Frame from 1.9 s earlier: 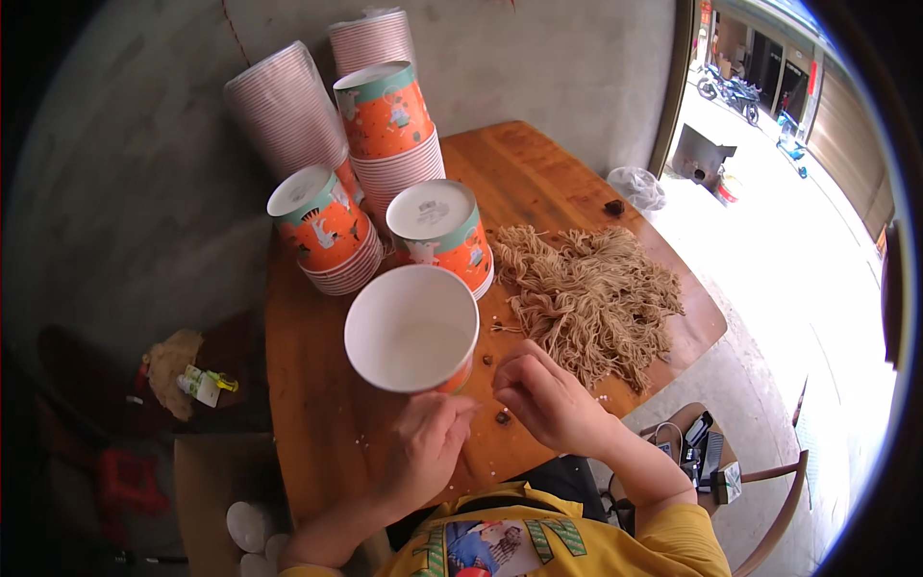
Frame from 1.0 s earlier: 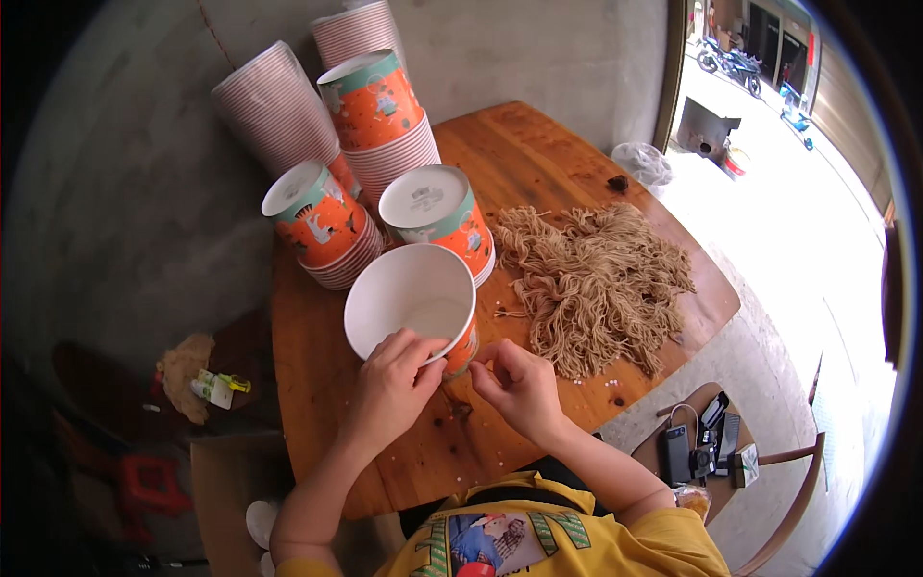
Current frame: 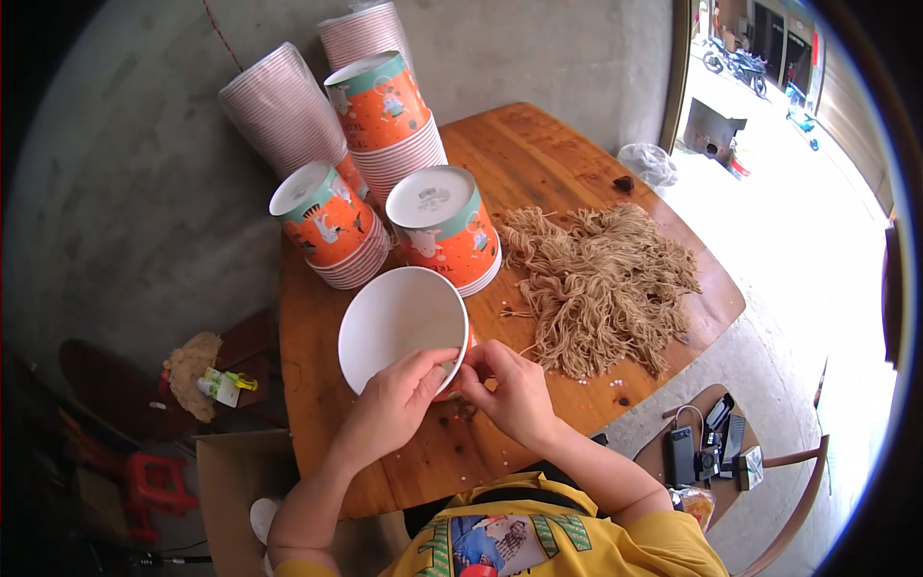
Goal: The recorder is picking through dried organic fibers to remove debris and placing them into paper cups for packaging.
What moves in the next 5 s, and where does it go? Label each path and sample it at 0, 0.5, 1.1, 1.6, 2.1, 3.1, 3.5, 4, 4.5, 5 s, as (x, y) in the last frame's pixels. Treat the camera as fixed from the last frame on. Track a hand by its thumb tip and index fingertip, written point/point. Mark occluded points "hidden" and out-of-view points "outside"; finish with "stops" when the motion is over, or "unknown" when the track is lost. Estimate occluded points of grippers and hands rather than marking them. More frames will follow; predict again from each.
strand of tan twine: (461, 369) (466, 359) (455, 351) (443, 392) (459, 351) (475, 358) (473, 362) (477, 353) (476, 358) (475, 367)
left hand: (443, 373)/(452, 354) (457, 359)/(454, 352) (440, 328)/(440, 334) (453, 334)/(450, 338) (464, 342)/(467, 341) (470, 344)/(476, 353) (465, 350)/(470, 344) (468, 362)/(467, 330) (464, 366)/(463, 350) (462, 366)/(455, 358)
right hand: (466, 371)/(474, 363) (473, 363)/(480, 361) (468, 391)/(470, 378) (441, 448)/(440, 434) (460, 344)/(462, 336) (470, 373)/(487, 365) (480, 369)/(487, 362) (477, 363)/(488, 351) (481, 365)/(488, 357) (481, 374)/(489, 367)

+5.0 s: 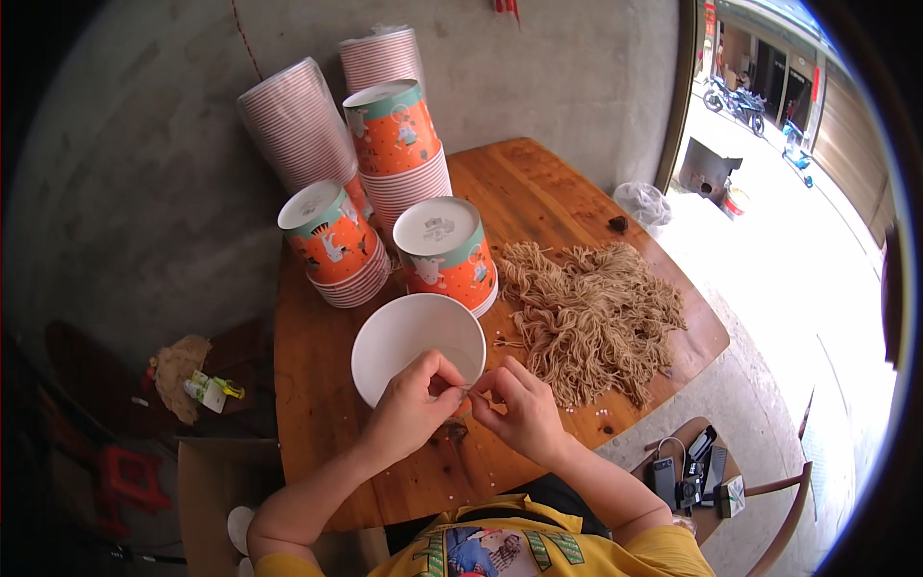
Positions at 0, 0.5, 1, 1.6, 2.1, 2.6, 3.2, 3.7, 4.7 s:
strand of tan twine: (470, 391) (472, 388) (471, 386) (474, 388) (478, 384) (481, 389) (482, 390) (493, 390) (433, 386)
left hand: (458, 389)/(452, 381) (470, 389)/(463, 378) (470, 390)/(468, 373) (457, 382)/(456, 375) (463, 381)/(462, 376) (459, 379)/(458, 375) (456, 380)/(456, 375) (464, 388)/(456, 379) (429, 412)/(423, 412)
right hand: (476, 397)/(484, 391) (475, 387)/(481, 389) (478, 392)/(482, 383) (484, 389)/(487, 383) (483, 391)/(491, 379) (488, 396)/(497, 391) (492, 405)/(501, 394) (494, 399)/(503, 398) (436, 370)/(444, 363)

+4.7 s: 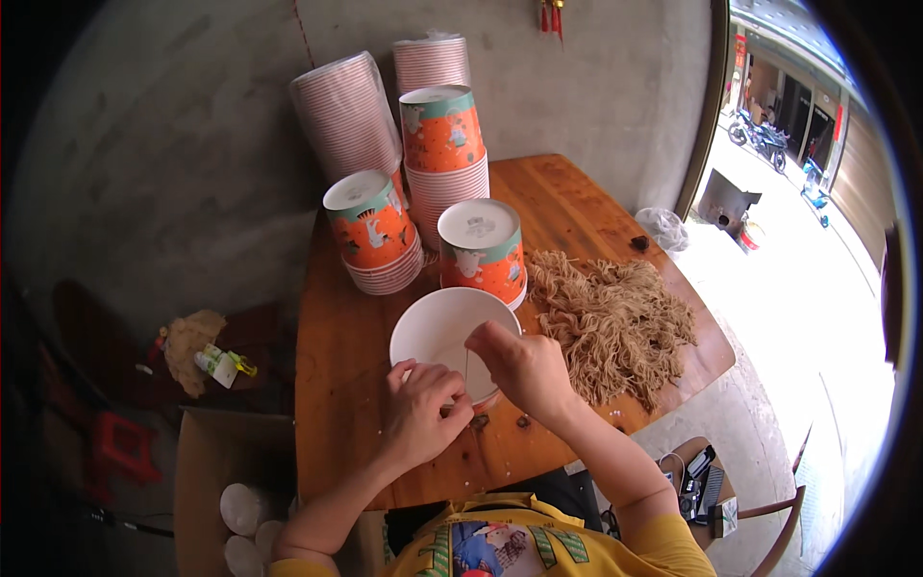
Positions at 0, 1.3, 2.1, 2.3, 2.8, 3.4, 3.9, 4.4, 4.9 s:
orange printed paper bucket: (454, 348) (411, 359) (407, 358) (409, 358) (406, 358) (410, 359) (414, 364) (424, 371) (431, 367)
strand of tan twine: (466, 369) (476, 355) (438, 376) (438, 379) (442, 373) (444, 384) (454, 387) (472, 388) (496, 366)
left hand: (459, 394)/(453, 394) (438, 396)/(436, 379) (412, 385)/(421, 373) (414, 381)/(421, 369) (423, 389)/(426, 370) (429, 399)/(434, 364) (449, 402)/(455, 381) (455, 379)/(453, 384) (482, 369)/(484, 366)
right hand: (471, 354)/(478, 348) (510, 354)/(500, 364) (444, 397)/(434, 382) (448, 394)/(445, 387) (464, 385)/(462, 393) (458, 391)/(458, 399) (462, 394)/(463, 403) (500, 390)/(505, 379) (500, 357)/(496, 347)

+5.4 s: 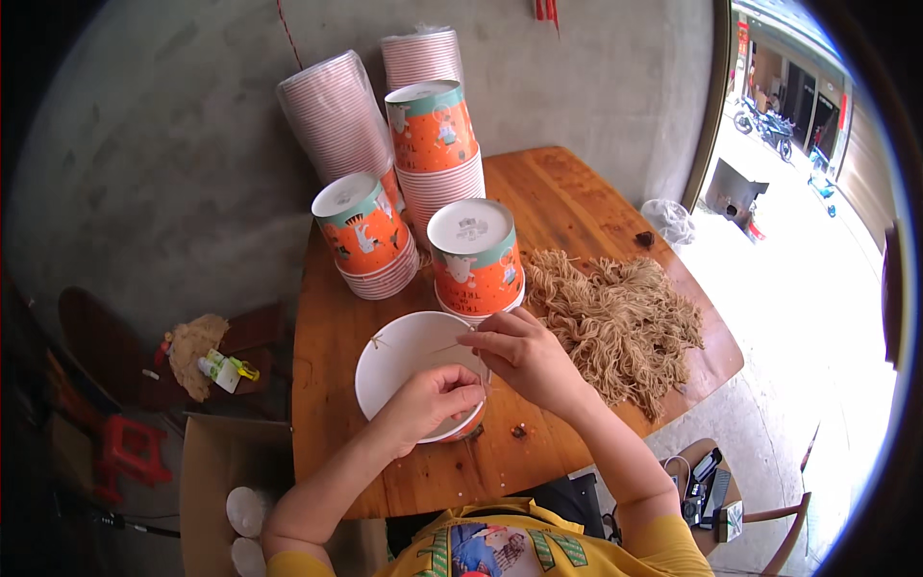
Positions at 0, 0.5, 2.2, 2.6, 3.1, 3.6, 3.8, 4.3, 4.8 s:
orange printed paper bucket: (421, 375) (424, 372) (417, 365) (422, 358) (426, 356) (426, 355) (429, 355) stops
strand of tan twine: (473, 358) (486, 391) (476, 380) (476, 377) (474, 378) (474, 377) (476, 376) (486, 374) (477, 378)
left hand: (483, 388)/(485, 392) (485, 378)/(488, 386) (464, 392)/(458, 370) (466, 392)/(474, 372) (463, 390)/(466, 379) (461, 390)/(457, 381) (465, 391)/(462, 368) (471, 389)/(467, 359) (472, 385)/(463, 361)
right hand: (486, 358)/(465, 340) (489, 399)/(501, 394) (496, 400)/(488, 381) (481, 394)/(486, 383) (484, 397)/(489, 389) (481, 404)/(486, 395) (482, 396)/(489, 390) (490, 390)/(494, 378) (487, 391)/(488, 381)

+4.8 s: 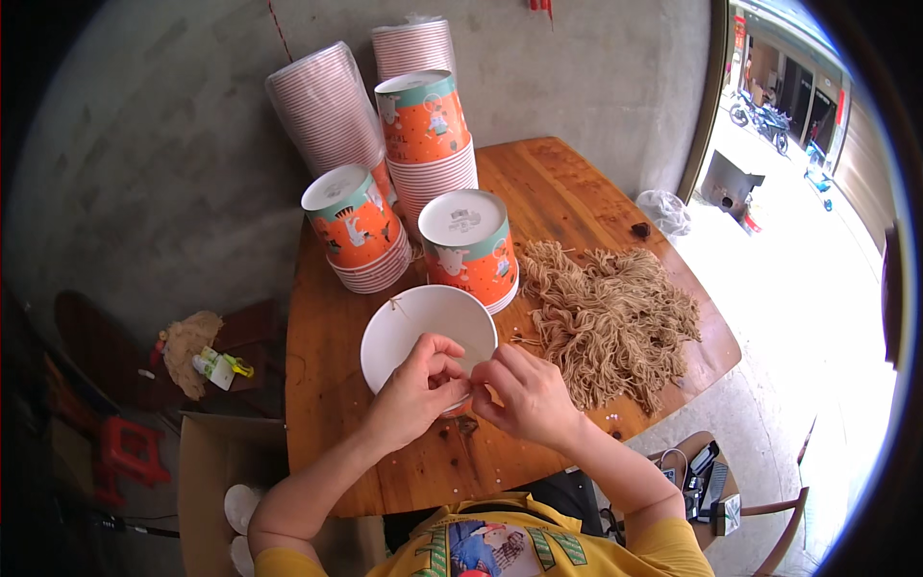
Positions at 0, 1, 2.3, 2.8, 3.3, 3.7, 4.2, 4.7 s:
orange printed paper bucket: (428, 348) (425, 348) (434, 348) (445, 352) (445, 355) (399, 391) (323, 186) (341, 207)
strand of tan twine: (472, 374) (476, 373) (483, 370) (474, 386) (455, 369) (478, 325) hidden hidden
left hand: (466, 381)/(457, 356) (466, 388)/(464, 374) (465, 385)/(462, 382) (464, 420)/(452, 410) (454, 410)/(447, 412) (373, 367)/(374, 345) (252, 190)/(271, 154) (343, 232)/(302, 193)
right hand: (482, 387)/(482, 376) (486, 385)/(488, 379) (502, 398)/(502, 389) (487, 372)/(485, 363) (471, 359)/(467, 354) (498, 347)/(498, 326) (364, 148)/(380, 142) (402, 220)/(421, 177)

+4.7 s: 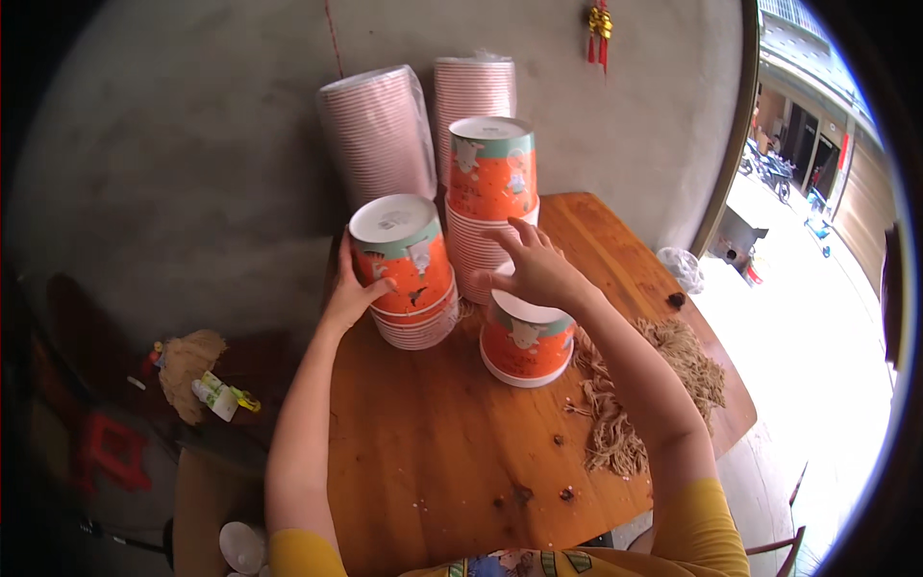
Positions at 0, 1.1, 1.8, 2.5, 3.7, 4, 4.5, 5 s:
orange printed paper bucket: (528, 325) (554, 290) (620, 384) (485, 419) (478, 424) (481, 426) (481, 432) (492, 432)
strand of tan twine: hidden hidden hidden (586, 461) (511, 459) (511, 462) (540, 462) (539, 445)
left hand: (393, 281)/(347, 229) (469, 343)/(471, 338) (565, 390)/(568, 343) (500, 470)/(516, 452) (495, 472)/(508, 444) (505, 476)/(522, 444) (533, 461)/(530, 459) (525, 423)/(524, 429)
right hand: (474, 284)/(489, 235) (568, 294)/(572, 252) (693, 441)/(687, 373) (587, 453)/(595, 444) (516, 460)/(533, 453) (521, 458)/(535, 453) (541, 463)/(546, 462) (560, 463)/(564, 447)

